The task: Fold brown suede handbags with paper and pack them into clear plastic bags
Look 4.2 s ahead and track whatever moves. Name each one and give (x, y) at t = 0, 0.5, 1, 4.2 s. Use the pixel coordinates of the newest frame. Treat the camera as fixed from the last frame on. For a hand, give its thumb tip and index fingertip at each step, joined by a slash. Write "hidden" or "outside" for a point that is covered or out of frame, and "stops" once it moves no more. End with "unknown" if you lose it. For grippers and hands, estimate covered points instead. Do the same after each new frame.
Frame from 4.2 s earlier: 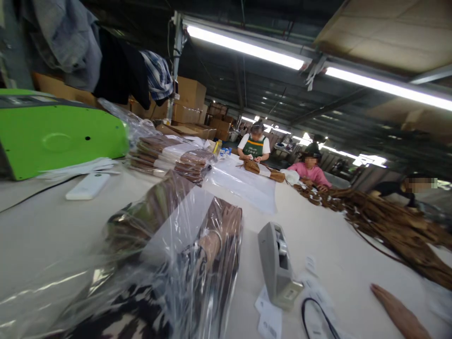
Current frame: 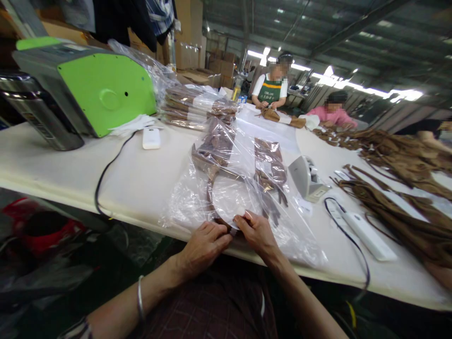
left hand: (227, 243)/(231, 240) (225, 251)/(225, 255) (236, 233)/(238, 225) unknown
right hand: (237, 217)/(243, 230) (237, 203)/(238, 209) (236, 201)/(239, 210) unknown

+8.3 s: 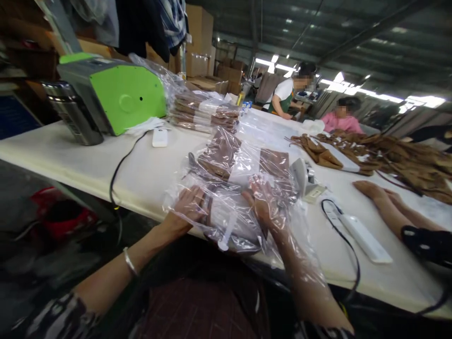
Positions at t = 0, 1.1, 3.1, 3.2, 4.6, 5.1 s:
brown suede handbag with paper band: (244, 169) (236, 166) (245, 151) (245, 151) (241, 167) (241, 169)
clear plastic bag: (242, 193) (233, 189) (232, 174) (232, 174) (237, 172) (238, 174)
left hand: (205, 208)/(205, 191) (211, 222)/(213, 221) (234, 180)/(244, 172) (265, 149)/(270, 141) (226, 138)/(223, 132) (233, 145)/(231, 137)

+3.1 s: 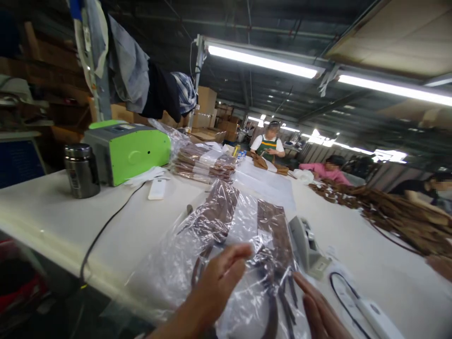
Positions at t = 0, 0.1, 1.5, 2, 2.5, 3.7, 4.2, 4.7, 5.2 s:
clear plastic bag: (230, 264) (230, 264) (235, 235) (235, 240) (238, 243) (227, 251) stops
white barcode sticker: hidden hidden hidden hidden hidden (315, 286) (316, 282) (332, 301) (284, 304)
left hand: (232, 262)/(242, 249) (262, 220)/(267, 209) (224, 191)/(221, 185) (230, 199)/(229, 190) (231, 200)/(229, 191) (226, 250)/(230, 232) (256, 284)/(261, 266) (274, 314)/(281, 304) (288, 318)/(287, 314)
right hand: (290, 275)/(283, 253) (277, 239)/(271, 226) unknown

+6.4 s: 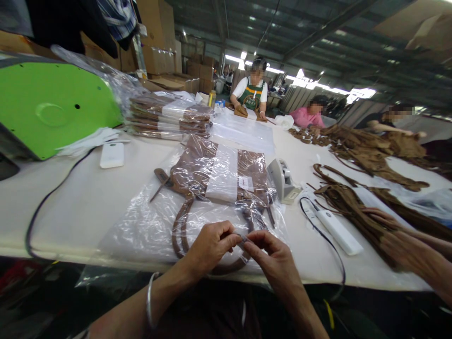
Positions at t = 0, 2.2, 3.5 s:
white barcode sticker: (242, 240) (206, 156) hidden
right hand: (244, 242)/(245, 246) (207, 155)/(210, 147) (233, 156)/(241, 149)

